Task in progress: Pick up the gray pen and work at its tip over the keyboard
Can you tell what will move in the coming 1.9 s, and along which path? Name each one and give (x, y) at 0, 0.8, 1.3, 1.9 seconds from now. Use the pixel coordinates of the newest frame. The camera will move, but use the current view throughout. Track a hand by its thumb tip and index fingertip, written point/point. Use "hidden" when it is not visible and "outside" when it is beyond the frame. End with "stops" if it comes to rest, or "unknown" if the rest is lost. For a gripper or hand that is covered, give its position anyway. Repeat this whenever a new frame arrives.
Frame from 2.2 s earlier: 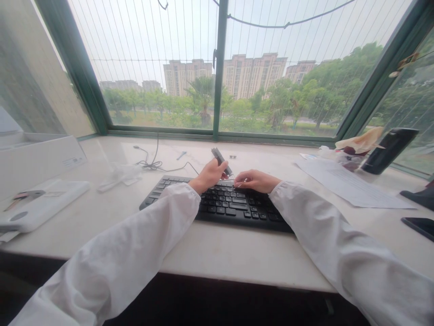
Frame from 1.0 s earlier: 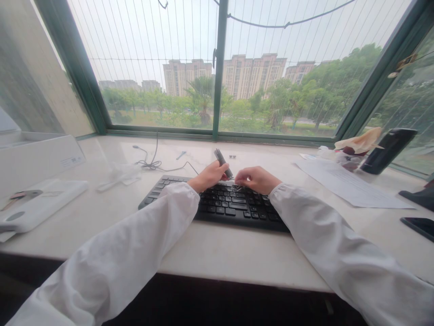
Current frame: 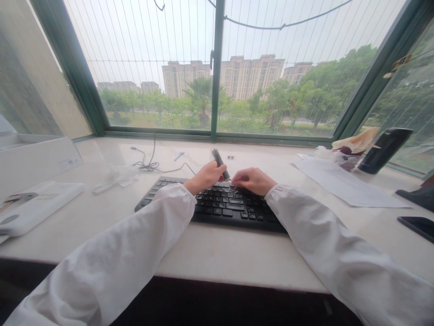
left hand: (226, 167)/(225, 176) (231, 167)/(229, 172) (236, 172)/(232, 173) (236, 173)/(236, 177)
right hand: (234, 184)/(232, 185) (241, 185)/(238, 187) (242, 184)/(236, 184) (242, 184)/(242, 188)

